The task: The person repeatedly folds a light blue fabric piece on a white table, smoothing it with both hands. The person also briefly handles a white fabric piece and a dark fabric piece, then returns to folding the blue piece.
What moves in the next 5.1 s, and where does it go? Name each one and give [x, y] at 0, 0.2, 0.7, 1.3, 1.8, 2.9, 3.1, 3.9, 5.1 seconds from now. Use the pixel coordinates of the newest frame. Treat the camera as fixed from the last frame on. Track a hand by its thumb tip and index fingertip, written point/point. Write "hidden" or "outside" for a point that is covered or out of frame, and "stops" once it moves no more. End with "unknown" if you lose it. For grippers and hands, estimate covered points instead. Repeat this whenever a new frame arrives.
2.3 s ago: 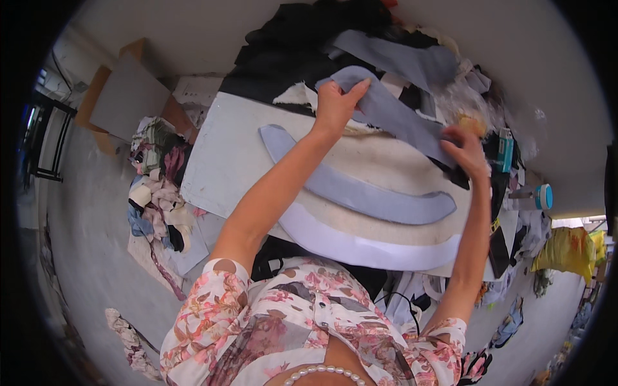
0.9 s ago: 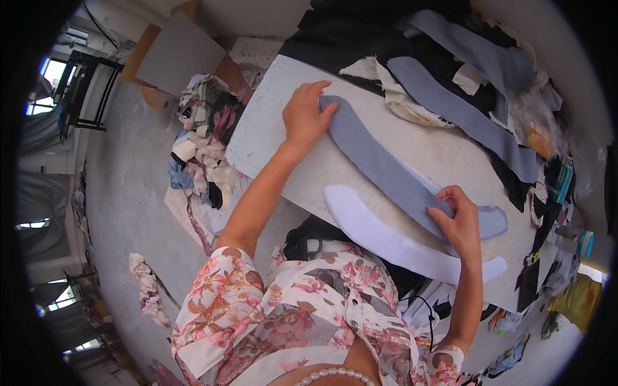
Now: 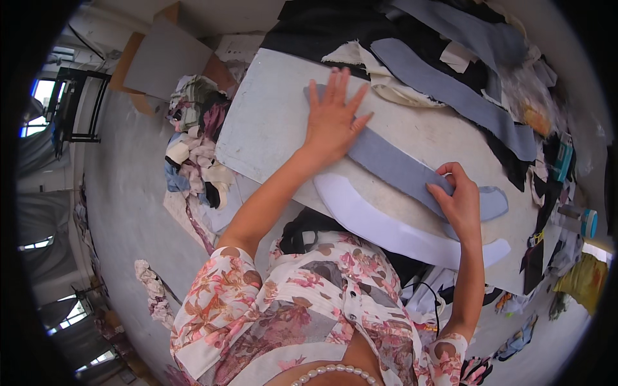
left hand: [366, 116]/[365, 87] [381, 135]/[383, 107] [405, 161]/[415, 135] [440, 193]/[453, 165] [440, 194]/[452, 163] [455, 210]/[472, 183] [456, 207]/[473, 182] [338, 182]/[341, 157] [361, 204]/[359, 196]
right hand: [431, 187]/[442, 175] [438, 192]/[449, 176] [444, 190]/[454, 173] [454, 194]/[465, 176] [476, 201]/[488, 185] [501, 191]/[504, 188] [501, 183]/[497, 184] [354, 196]/[357, 194] [385, 197]/[383, 194]

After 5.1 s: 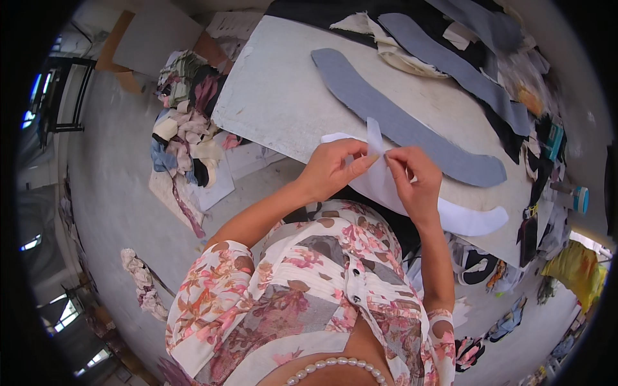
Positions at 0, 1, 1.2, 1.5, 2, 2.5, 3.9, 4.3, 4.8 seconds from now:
sheer white interfacing strip: [410, 198] [538, 287] [517, 206] [448, 175] [426, 153] [383, 140] [394, 130] stops
left hand: [370, 165]/[366, 158] [351, 164]/[351, 158] [417, 180]/[429, 157] [431, 154]/[444, 142] [404, 96]/[412, 102] [331, 75]/[328, 79] [357, 74]/[353, 50] [366, 79]/[360, 47] [386, 101]/[385, 69]

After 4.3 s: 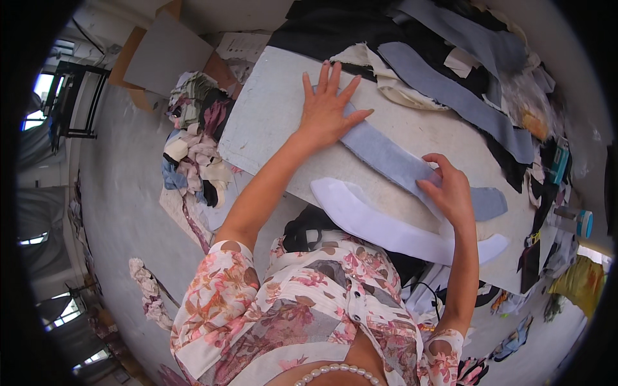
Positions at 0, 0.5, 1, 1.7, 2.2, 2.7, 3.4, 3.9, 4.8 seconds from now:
left hand: [367, 113]/[360, 79] [386, 135]/[386, 102] [400, 151]/[401, 114] [425, 184]/[435, 147] [445, 208]/[460, 172] [445, 208]/[460, 173] unknown
right hand: [421, 185]/[427, 161] [430, 187]/[439, 161] [438, 189]/[447, 164] [461, 198]/[470, 176] [487, 209]/[497, 189] [492, 205]/[505, 190] [499, 183]/[492, 190] [452, 96]/[454, 92] [426, 58]/[425, 56]

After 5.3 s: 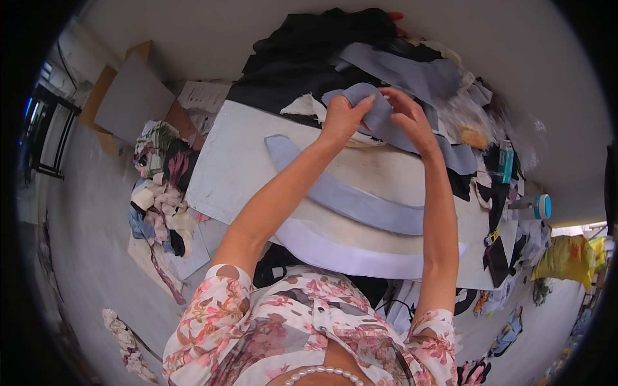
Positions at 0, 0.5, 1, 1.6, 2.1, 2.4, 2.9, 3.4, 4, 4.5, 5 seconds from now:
curved blue fabric strip: [410, 135] [462, 151] [336, 218] [341, 199] [341, 199] [344, 201] [344, 201] [345, 205] [350, 209] [347, 206] [339, 205]
left hand: [374, 98]/[374, 97] [412, 100]/[410, 99] [282, 162]/[280, 164] [275, 143]/[271, 144] [287, 142]/[282, 128] [303, 154]/[302, 134] [335, 176]/[337, 152] [361, 195]/[367, 170] [361, 196]/[370, 174] [394, 216]/[403, 193] unknown
right hand: [394, 120]/[383, 95] [502, 194]/[507, 190] [379, 239]/[388, 232] [373, 216]/[380, 207] [371, 212]/[378, 204] [375, 210]/[382, 201] [372, 209]/[379, 195] [379, 209]/[386, 194] [404, 218]/[410, 201] [416, 228]/[422, 210] [427, 217]/[436, 203]

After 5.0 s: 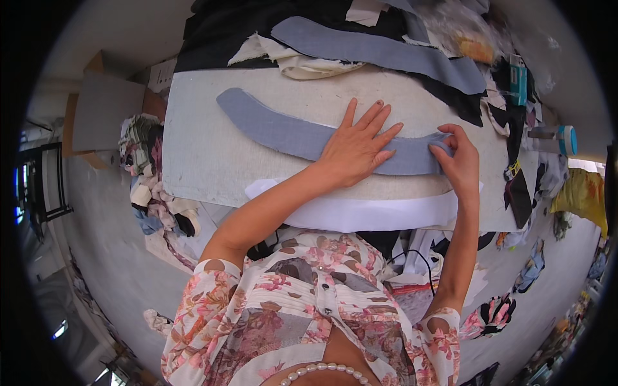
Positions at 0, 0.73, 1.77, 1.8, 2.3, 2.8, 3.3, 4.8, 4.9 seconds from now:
sheer white interfacing strip: [353, 214] [353, 214] [360, 211] [361, 211] [357, 208] [363, 208] [438, 156] [328, 141] [328, 141]
right hand: [433, 149]/[441, 131] [457, 145]/[466, 128] [302, 208]/[305, 197] [298, 202]/[300, 192] [310, 184]/[311, 180] [320, 197]/[319, 151] [512, 199]/[518, 172] [389, 151]/[389, 129] [389, 149]/[390, 128]

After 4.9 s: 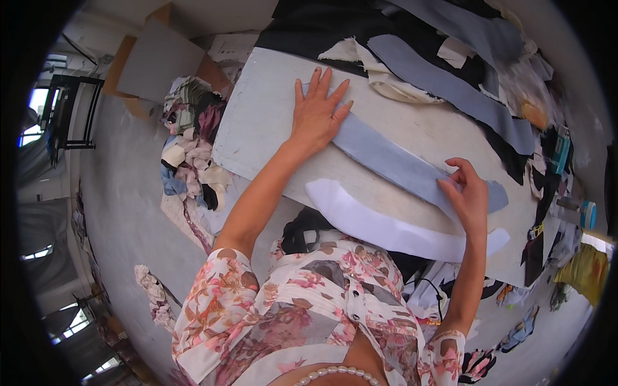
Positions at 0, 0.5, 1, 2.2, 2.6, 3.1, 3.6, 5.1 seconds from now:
sheer white interfacing strip: [388, 159] [392, 164] [392, 167] [399, 169] [395, 166] stops
curved blue fabric strip: [456, 92] [456, 92] [456, 92] [456, 92] [456, 92] [456, 92] [463, 94] [431, 177]
left hand: [349, 106]/[347, 82] [384, 138]/[387, 108] [425, 180]/[437, 150] [445, 199]/[461, 169] [443, 196]/[459, 169] [449, 194]/[463, 166] [361, 123]/[364, 117] [378, 100]/[380, 105]
right hand: [442, 183]/[449, 165] [448, 185]/[456, 165] [453, 191]/[462, 169] [495, 198]/[506, 183] [504, 192]/[510, 186] [502, 155]/[500, 158] [393, 53]/[400, 50] [479, 235]/[490, 227]

